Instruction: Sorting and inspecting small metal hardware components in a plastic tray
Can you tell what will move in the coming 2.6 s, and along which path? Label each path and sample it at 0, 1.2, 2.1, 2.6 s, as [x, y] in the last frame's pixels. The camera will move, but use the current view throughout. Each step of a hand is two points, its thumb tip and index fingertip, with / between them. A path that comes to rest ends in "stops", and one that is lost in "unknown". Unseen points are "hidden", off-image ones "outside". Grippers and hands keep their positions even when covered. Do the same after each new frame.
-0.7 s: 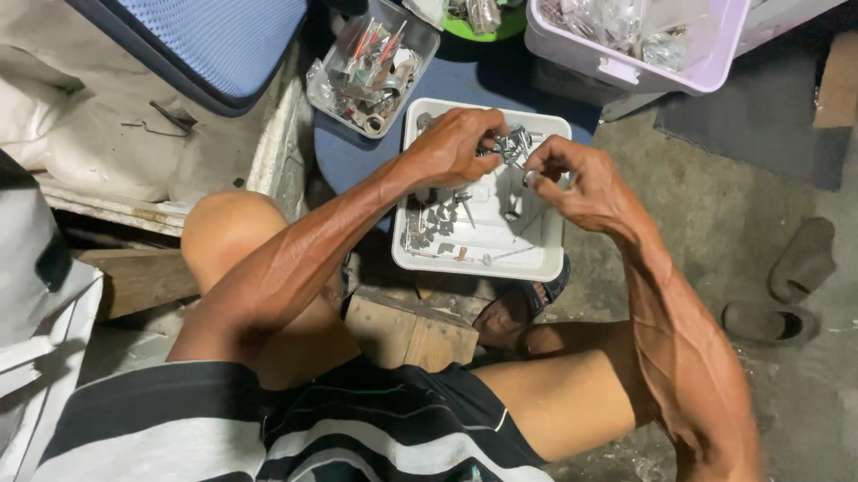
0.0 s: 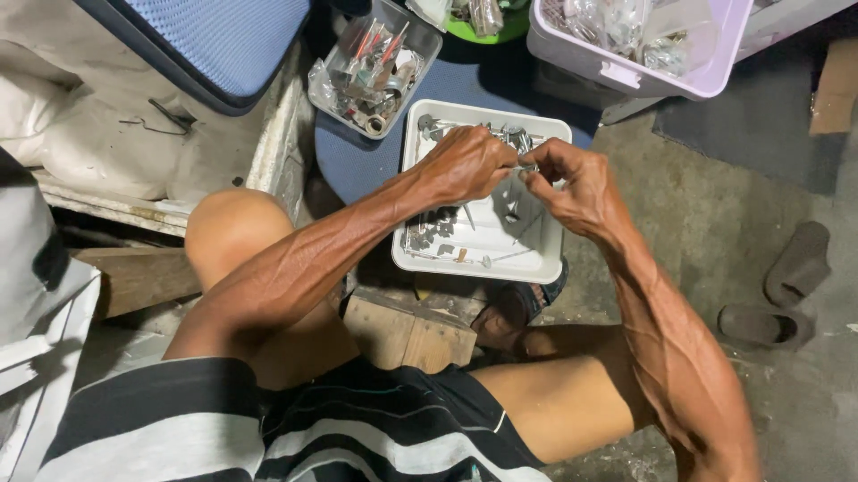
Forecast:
left hand: [505, 168]/[497, 178] [520, 176]/[534, 162] [510, 151]/[503, 151] [519, 175]/[527, 178]
right hand: [528, 177]/[525, 164] [525, 182]/[532, 172] [528, 204]/[525, 187] [544, 190]/[533, 170]

